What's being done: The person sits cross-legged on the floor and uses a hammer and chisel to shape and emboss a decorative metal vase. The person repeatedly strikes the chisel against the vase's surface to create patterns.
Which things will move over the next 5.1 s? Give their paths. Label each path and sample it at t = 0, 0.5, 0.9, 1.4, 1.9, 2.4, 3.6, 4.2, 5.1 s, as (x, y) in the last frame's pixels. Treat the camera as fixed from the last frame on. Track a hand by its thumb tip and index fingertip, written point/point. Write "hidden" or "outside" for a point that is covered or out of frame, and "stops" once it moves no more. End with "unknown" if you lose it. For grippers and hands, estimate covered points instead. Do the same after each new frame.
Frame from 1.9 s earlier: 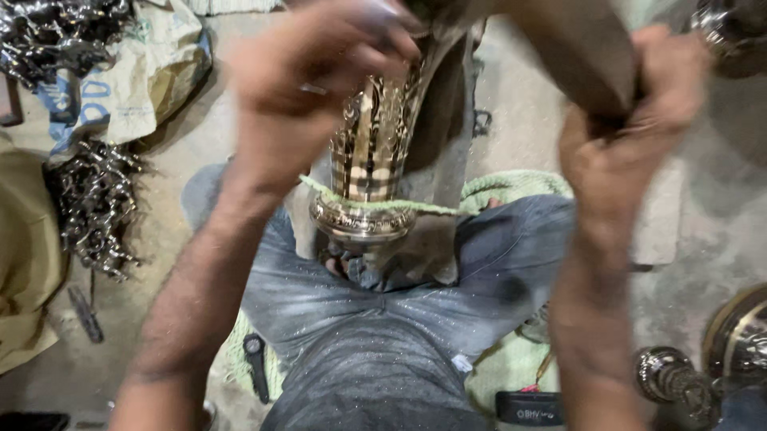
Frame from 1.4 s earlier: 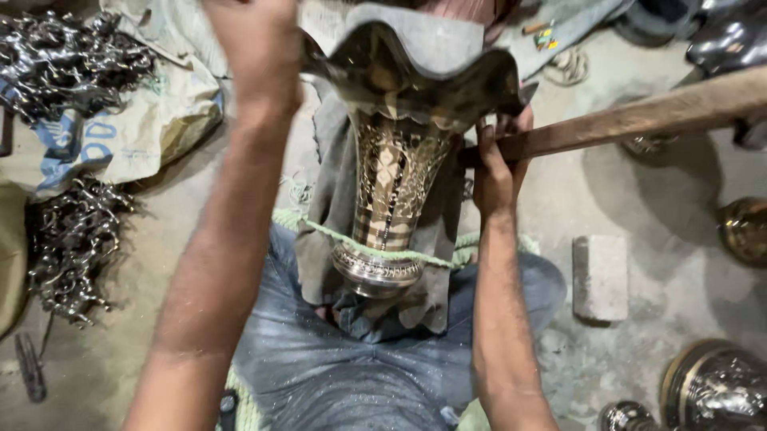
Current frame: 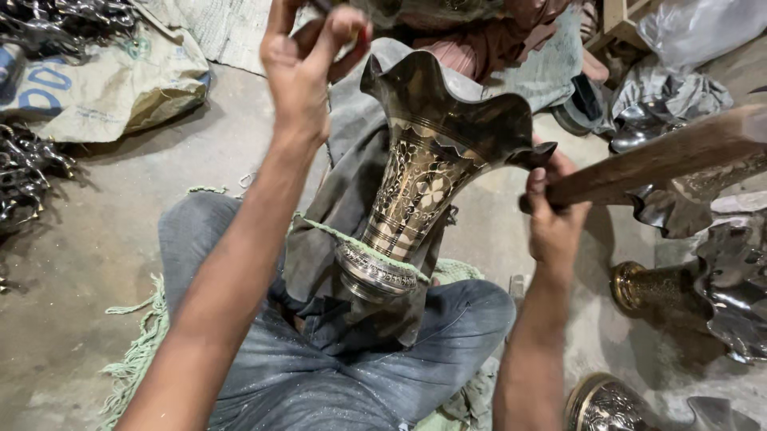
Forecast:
engraved brass vase with fluted rim: (425, 177) (426, 175) (432, 163) stops
small steel chisel: (336, 14) (383, 4) (409, 99) (416, 116) (426, 121) (421, 131) (412, 123) (422, 121) hidden
wooden mallet stick: (653, 162) (656, 180) (679, 109) (571, 110) (532, 97) (464, 88) (573, 93) (543, 102) (456, 99)
left hand: (343, 14)/outside (383, 1)/outside (404, 112)/(407, 78) (423, 133)/(429, 103) (426, 138)/(435, 103) (416, 144)/(424, 128) (411, 141)/(420, 116) (427, 137)/(434, 108) (415, 136)/(428, 118)
right hand: (535, 175)/(541, 155) (541, 166)/(549, 158) (606, 194)/(616, 194) (630, 180)/(638, 149) (619, 158)/(621, 115) (574, 158)/(582, 127) (558, 137)/(571, 105) (553, 142)/(568, 101) (569, 127)/(565, 95)

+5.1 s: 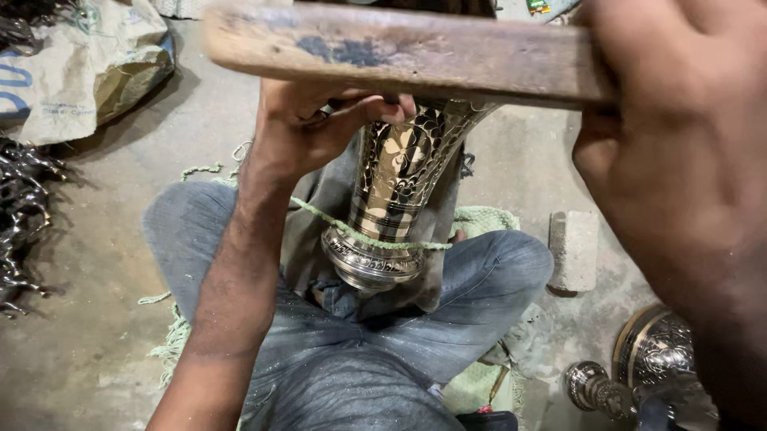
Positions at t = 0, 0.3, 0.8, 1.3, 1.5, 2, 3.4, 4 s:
wooden mallet stick: (425, 54) (345, 47) (676, 44) (626, 54) (516, 48) (392, 40) (559, 59) (404, 54)
left hand: (386, 103)/(398, 78) (377, 108)/(384, 95) (394, 108)/(400, 77) (402, 92)/(401, 49) (399, 88)/(396, 38) (396, 89)/(400, 57) (400, 87)/(394, 50) (396, 94)/(399, 69)
right hand: (596, 74)/(589, 26) (613, 84)/(595, 38) (608, 111)/(639, 65) (600, 87)/(606, 51) (603, 94)/(603, 53) (587, 82)/(584, 58) (598, 98)/(603, 90) (588, 90)/(588, 74)

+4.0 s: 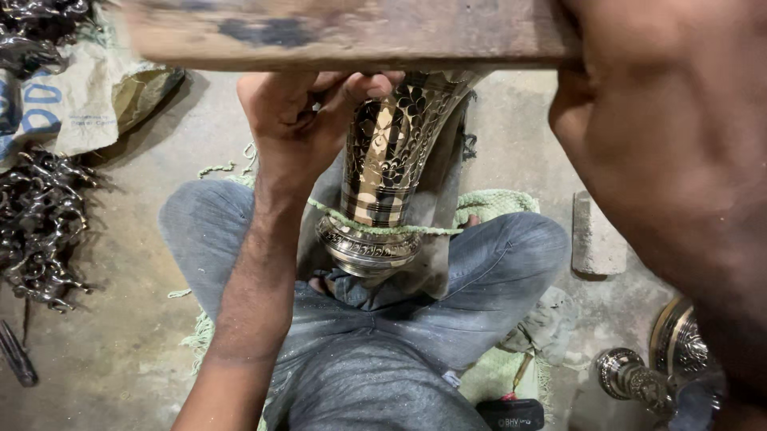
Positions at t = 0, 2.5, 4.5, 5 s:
wooden mallet stick: (360, 31) (655, 207) (638, 162) hidden
right hand: (564, 44)/(560, 24) (595, 184)/(622, 158) (577, 194)/(589, 153) (578, 193)/(584, 148)

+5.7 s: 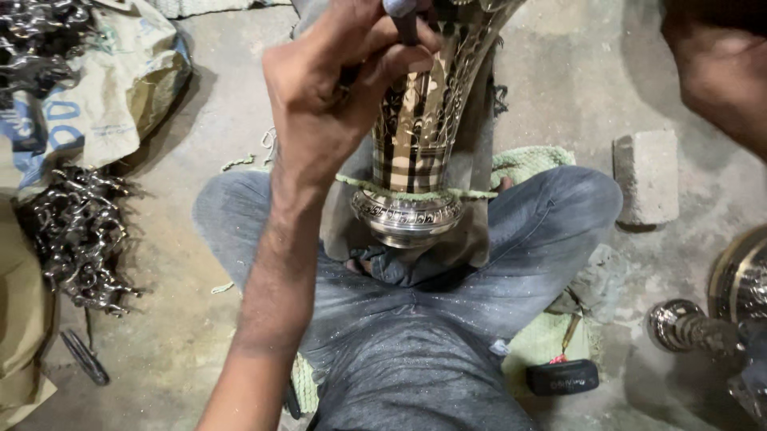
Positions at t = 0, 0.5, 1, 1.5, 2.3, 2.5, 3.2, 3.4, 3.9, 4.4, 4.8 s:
small steel chisel: (406, 24) (397, 36) (402, 57) (397, 54) (400, 52) (401, 45) (256, 25) (381, 57) (433, 53) (423, 46) (416, 41)
wooden mallet stick: hidden outside outside outside outside outside outside (612, 108) (667, 5) (537, 47) outside
left hand: (414, 45)/outside (420, 63)/(403, 2) (410, 73)/(409, 41) (402, 79)/(405, 32) (402, 77)/(409, 53) (411, 72)/(413, 30) (291, 41)/(239, 5) (405, 67)/(370, 35) (442, 62)/(445, 20) (390, 99)/(380, 79) (416, 50)/(412, 6)
right hand: (627, 76)/(620, 5) (623, 31)/outside (628, 4)/outside outside outside (619, 8)/outside (562, 76)/(584, 70) (469, 145)/(489, 134) (649, 80)/(688, 20) (668, 75)/outside (677, 47)/outside

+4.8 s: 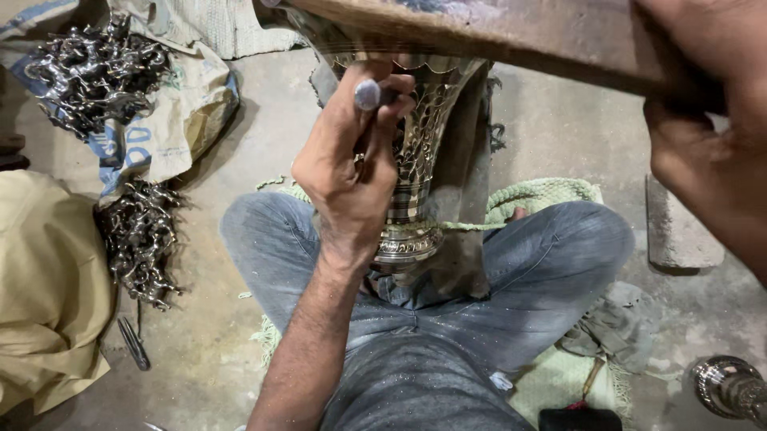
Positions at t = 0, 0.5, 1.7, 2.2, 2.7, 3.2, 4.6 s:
wooden mallet stick: (515, 34) (450, 41) (412, 80) (403, 82) (370, 63) (409, 109) (355, 86)
left hand: (384, 102)/(369, 70) (381, 116)/(369, 85) (385, 122)/(375, 111) (391, 115)/(375, 96) (390, 131)/(386, 120) (389, 142)/(370, 124) (400, 136)/(392, 137)
right hand: (648, 98)/(625, 24) (613, 92)/(568, 35) (566, 84)/(532, 36) (591, 94)/(581, 58) (592, 95)/(581, 32) (568, 89)/(541, 45) (580, 96)/(558, 51)

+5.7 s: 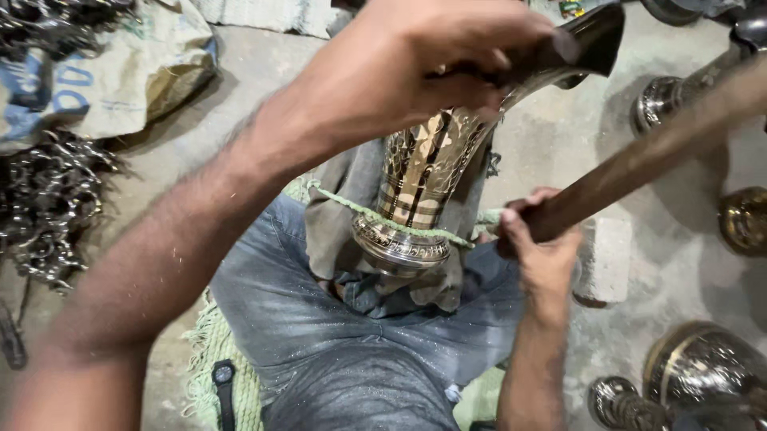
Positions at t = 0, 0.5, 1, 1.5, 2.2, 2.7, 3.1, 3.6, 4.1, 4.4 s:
small steel chisel: (527, 57) (540, 108) (536, 102) (534, 73) (546, 69) (536, 77) (527, 85) (531, 91) (525, 104) (522, 110)
wooden mallet stick: (647, 158) (653, 132) (668, 244) (696, 197) (726, 221) (707, 143) (704, 137) (671, 122) (726, 129) (596, 99)
left hand: (495, 96)/(545, 44) (536, 103)/(579, 90) (530, 83)/(566, 83) (498, 60)/(557, 39) (508, 81)/(506, 69) (495, 84)/(544, 53) (495, 92)/(543, 61) (504, 106)/(551, 62) (500, 103)/(548, 87) (486, 104)/(543, 92)
right hand: (504, 213)/(528, 202) (559, 221)/(591, 209) (587, 229)/(600, 223) (631, 236)/(666, 213) (690, 195)/(717, 186) (654, 199)/(671, 177) (648, 194)/(667, 188) (599, 186)/(639, 163) (572, 180)/(594, 169) (570, 190)/(584, 189)

